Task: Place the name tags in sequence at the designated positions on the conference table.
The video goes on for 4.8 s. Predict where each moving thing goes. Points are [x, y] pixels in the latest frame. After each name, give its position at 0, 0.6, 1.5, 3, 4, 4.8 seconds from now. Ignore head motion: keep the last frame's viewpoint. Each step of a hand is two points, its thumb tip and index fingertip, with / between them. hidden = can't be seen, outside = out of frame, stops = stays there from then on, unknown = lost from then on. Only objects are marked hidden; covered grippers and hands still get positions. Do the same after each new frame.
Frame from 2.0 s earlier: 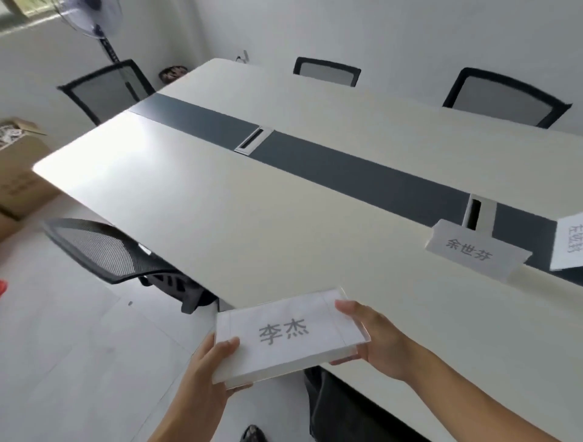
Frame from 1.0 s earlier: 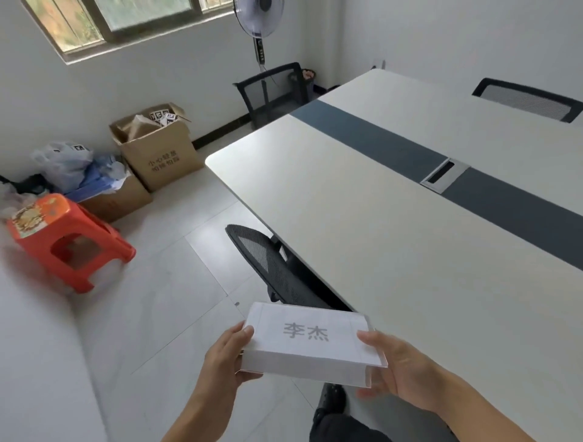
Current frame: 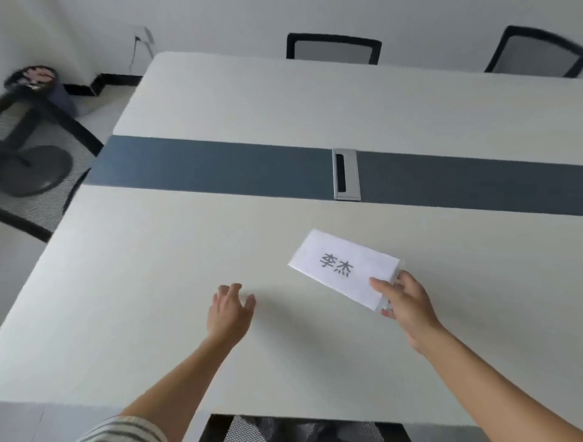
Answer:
white name tag reading 李杰: [344, 268] [315, 176] [316, 185] [354, 240] hidden hidden
left hand: [249, 293]/[238, 285] [266, 282]/[246, 272] [265, 282]/[245, 273] [332, 410]/[339, 410] outside outside
right hand: [369, 282]/[375, 276] [340, 218]/[346, 201] [343, 211]/[339, 197] outside outside unknown

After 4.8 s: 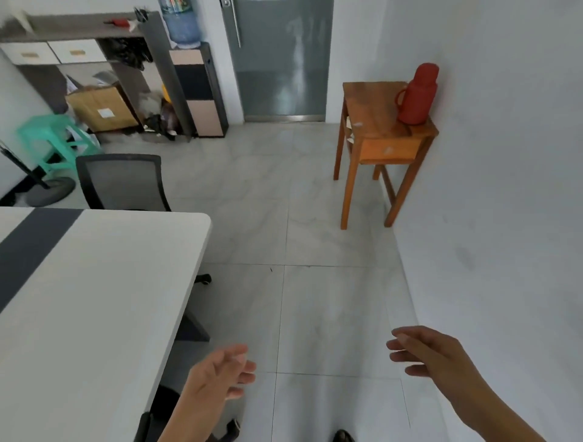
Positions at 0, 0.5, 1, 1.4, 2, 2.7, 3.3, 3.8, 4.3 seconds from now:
left hand: [240, 364]/[251, 358] [223, 203]/[227, 205] [220, 136]/[224, 135] [191, 108]/[192, 108] [135, 64]/[139, 70] [97, 57]/[99, 56] [42, 43]/[45, 47] [8, 52]/[11, 59] outside
right hand: [402, 338]/[392, 336] [319, 185]/[314, 186] [294, 119]/[290, 120] [243, 75]/[240, 77] [188, 61]/[185, 61] [130, 38]/[128, 40] [87, 41]/[86, 42] [28, 47]/[28, 49] outside

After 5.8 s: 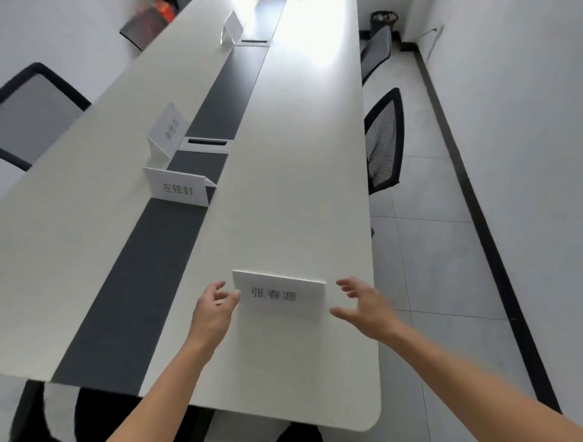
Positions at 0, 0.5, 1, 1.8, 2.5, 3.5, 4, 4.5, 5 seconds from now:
white name tag reading 张春源: [278, 293] [281, 284] [339, 268] [379, 280] [496, 245] [481, 96] [405, 61] [355, 64] [318, 65]
white name tag reading 左亮平: hidden hidden [268, 286] [280, 290] [354, 262] [354, 144] [317, 145] [304, 170] [251, 173]
left hand: [237, 289]/[226, 280] [242, 270]/[234, 256] [248, 279]/[244, 250] [255, 284]/[254, 263] [340, 252]/[341, 250] [382, 102]/[380, 108] [348, 94]/[346, 94] [338, 108]/[333, 113] [272, 120]/[264, 118]
right hand: [330, 310]/[335, 285] [306, 301]/[310, 272] [371, 271]/[364, 266] [413, 292]/[397, 288] [555, 265]/[517, 255] [520, 92]/[499, 102] [433, 45]/[416, 63] [373, 47]/[366, 58] [336, 42]/[327, 62]

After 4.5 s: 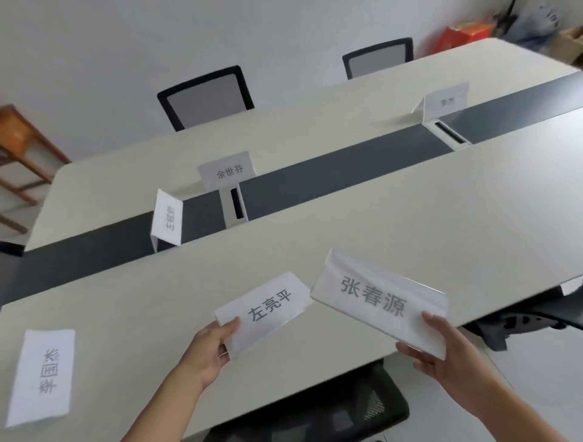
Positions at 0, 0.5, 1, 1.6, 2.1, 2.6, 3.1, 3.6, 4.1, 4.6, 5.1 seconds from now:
white name tag reading 张春源: [380, 301] [333, 245] [319, 248] [329, 254] [345, 257] [487, 322] outside outside outside outside outside
white name tag reading 左亮平: [265, 312] [256, 244] [252, 242] [253, 234] [243, 229] [253, 225] stops
left hand: [240, 322]/[242, 318] [232, 248]/[228, 239] [226, 244]/[223, 233] [234, 229]/[233, 221] [258, 221]/[258, 216] [433, 274]/[436, 282] outside outside outside outside [577, 154]/[553, 169]
right hand: [420, 316]/[406, 313] [355, 250]/[354, 254] [335, 247]/[334, 256] [343, 255]/[345, 264] [368, 261]/[364, 266] [551, 349]/[509, 339] outside outside outside outside outside

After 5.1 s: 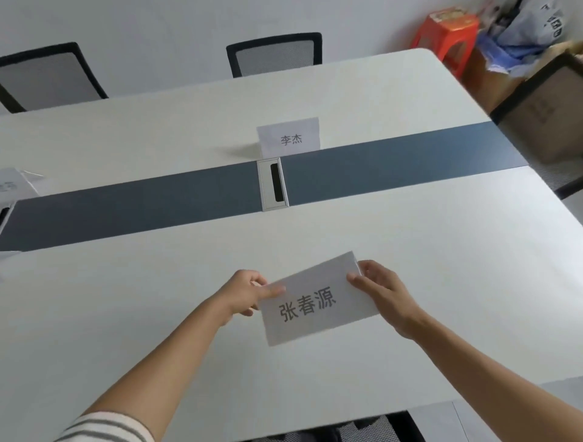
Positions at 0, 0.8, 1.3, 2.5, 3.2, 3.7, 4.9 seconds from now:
white name tag reading 张春源: [315, 300] [308, 221] [311, 212] stops
left hand: [286, 288]/[271, 295] [277, 226]/[272, 214] [287, 210]/[286, 202] [297, 405]/[295, 393] outside unknown
right hand: [350, 274]/[345, 276] [339, 209]/[343, 198] [357, 260]/[368, 243] [393, 376]/[390, 365] outside outside outside

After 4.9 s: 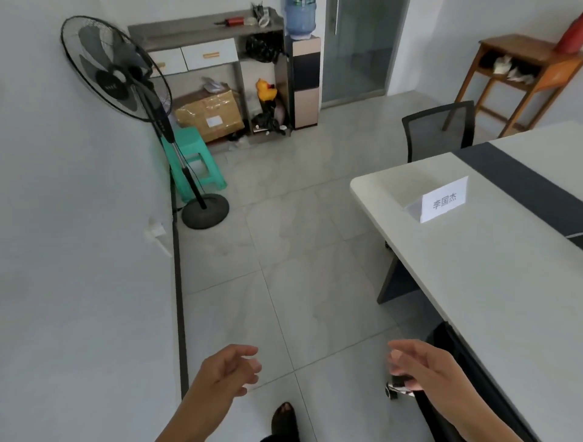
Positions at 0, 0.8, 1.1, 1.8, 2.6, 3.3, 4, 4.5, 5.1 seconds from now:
white name tag reading 李国杰: [444, 200] [444, 200] [444, 200] [436, 193] [325, 211] outside hidden hidden hidden
left hand: [253, 364]/[259, 357] [338, 148]/[339, 152] [356, 140]/[361, 141] [377, 109]/[380, 117] [357, 186]/[354, 193] outside unknown
right hand: [394, 360]/[387, 353] [405, 191]/[404, 192] [408, 199]/[407, 206] [422, 189]/[412, 191] [307, 201]/[298, 202] outside unknown

